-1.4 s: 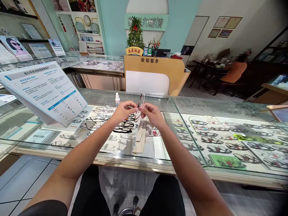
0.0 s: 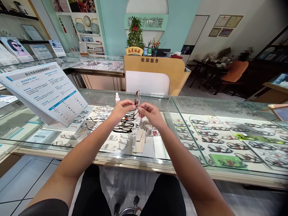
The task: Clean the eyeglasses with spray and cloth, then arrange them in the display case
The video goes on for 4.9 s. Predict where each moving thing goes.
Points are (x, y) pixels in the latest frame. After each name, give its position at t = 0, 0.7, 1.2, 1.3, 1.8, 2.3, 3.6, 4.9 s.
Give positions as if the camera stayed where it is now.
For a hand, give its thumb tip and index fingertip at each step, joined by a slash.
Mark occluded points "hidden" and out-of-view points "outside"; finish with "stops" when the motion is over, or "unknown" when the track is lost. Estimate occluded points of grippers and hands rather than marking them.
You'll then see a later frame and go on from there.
right hand: (137, 108)/(139, 110) (137, 109)/(140, 111) (137, 109)/(140, 111) (137, 109)/(140, 112) (138, 108)/(140, 111) (139, 107)/(141, 110) (145, 107)/(151, 92) (133, 111)/(134, 106)

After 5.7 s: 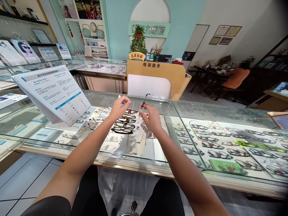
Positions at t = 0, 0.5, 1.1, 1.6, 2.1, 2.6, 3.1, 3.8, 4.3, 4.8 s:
brown-framed eyeglasses: (144, 103) (144, 103) (144, 103) (144, 104) (146, 102) (146, 103) (146, 102) (134, 110) (137, 107) (142, 104)
small white spray bottle: (120, 97) (120, 97) (120, 104) (120, 102) (128, 104) (130, 104) (128, 107) (126, 106) (125, 107) (125, 102)
left hand: (132, 102)/(129, 104) (120, 101)/(119, 102) (120, 99)/(120, 101) (127, 104)/(124, 100) (129, 105)/(125, 101) (134, 106)/(131, 102) (133, 107)/(130, 103) (129, 98)/(126, 104) (133, 103)/(127, 106) (130, 102)/(125, 102)
right hand: (139, 110)/(139, 107) (139, 110)/(139, 108) (139, 110)/(139, 108) (139, 110)/(139, 108) (141, 108)/(141, 107) (141, 108)/(141, 107) (141, 108)/(141, 107) (135, 114)/(130, 115) (138, 111)/(132, 110) (142, 107)/(137, 106)

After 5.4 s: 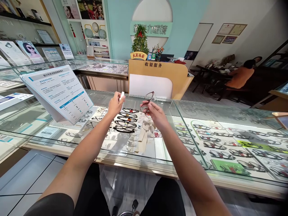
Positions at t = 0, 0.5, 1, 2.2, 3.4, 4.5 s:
brown-framed eyeglasses: (147, 102) (148, 102) (147, 102) (150, 101) (154, 99) (149, 102)
beige cleaning cloth: (143, 139) (143, 139) (143, 139) (143, 139) (139, 119) (137, 118)
left hand: (125, 96)/(121, 98) (122, 96)/(118, 98) (122, 97)/(119, 97) (124, 99)/(124, 100) (144, 106)/(138, 110) (141, 104)/(139, 107)
right hand: (148, 103)/(143, 103) (148, 103)/(143, 103) (148, 103)/(142, 104) (151, 101)/(145, 101) (155, 100)/(149, 100) (150, 103)/(145, 104)

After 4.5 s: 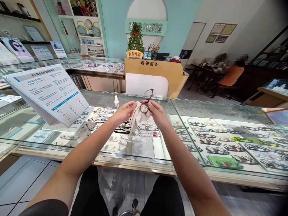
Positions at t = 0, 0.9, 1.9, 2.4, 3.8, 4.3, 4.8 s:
brown-framed eyeglasses: (146, 101) (143, 103) (142, 104) (143, 104) (140, 109) (140, 111) (137, 113)
beige cleaning cloth: (135, 118) (137, 119) (135, 118) (136, 118) (130, 113) (133, 112) (132, 115)
left hand: (139, 104)/(137, 107) (144, 114)/(145, 106) (143, 108)/(141, 107) (144, 108)/(143, 108) (131, 97)/(135, 103) (138, 104)/(136, 107) (137, 100)/(133, 110)
right hand: (148, 102)/(142, 104) (144, 105)/(139, 105) (141, 106)/(135, 107) (143, 106)/(136, 106) (142, 108)/(136, 112) (140, 109)/(136, 115) (137, 112)/(134, 119)

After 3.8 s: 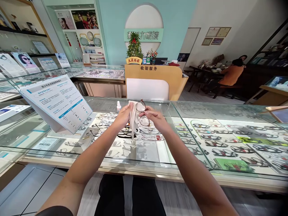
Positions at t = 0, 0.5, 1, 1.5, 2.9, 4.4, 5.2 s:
brown-framed eyeglasses: (143, 113) (143, 115) (140, 118) (141, 117) (157, 103) (141, 106) (147, 67)
beige cleaning cloth: (133, 118) (136, 116) (135, 119) (135, 119) (146, 133) (145, 140) (145, 140)
left hand: (134, 102)/(137, 108) (141, 109)/(139, 111) (140, 105)/(136, 115) (142, 109)/(137, 112) (150, 117)/(147, 117) (139, 109)/(129, 101) (141, 75)/(124, 61)
right hand: (145, 112)/(139, 116) (143, 113)/(139, 119) (140, 116)/(137, 123) (141, 114)/(138, 122) (160, 101)/(154, 105) (157, 105)/(153, 104) (160, 76)/(168, 63)

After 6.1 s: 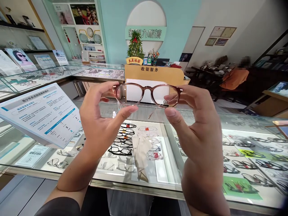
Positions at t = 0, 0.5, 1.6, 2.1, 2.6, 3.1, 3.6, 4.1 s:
left hand: (139, 108)/(121, 85) (141, 108)/(122, 82) (139, 107)/(120, 86) (139, 105)/(114, 81) (140, 110)/(109, 80) (144, 117)/(111, 83) (142, 115)/(112, 81) (142, 112)/(115, 80)
right hand: (165, 109)/(171, 89) (164, 108)/(175, 86) (163, 109)/(179, 88) (160, 106)/(176, 83) (182, 99)/(175, 86) (187, 96)/(183, 90) (182, 96)/(178, 92) (185, 97)/(180, 94)

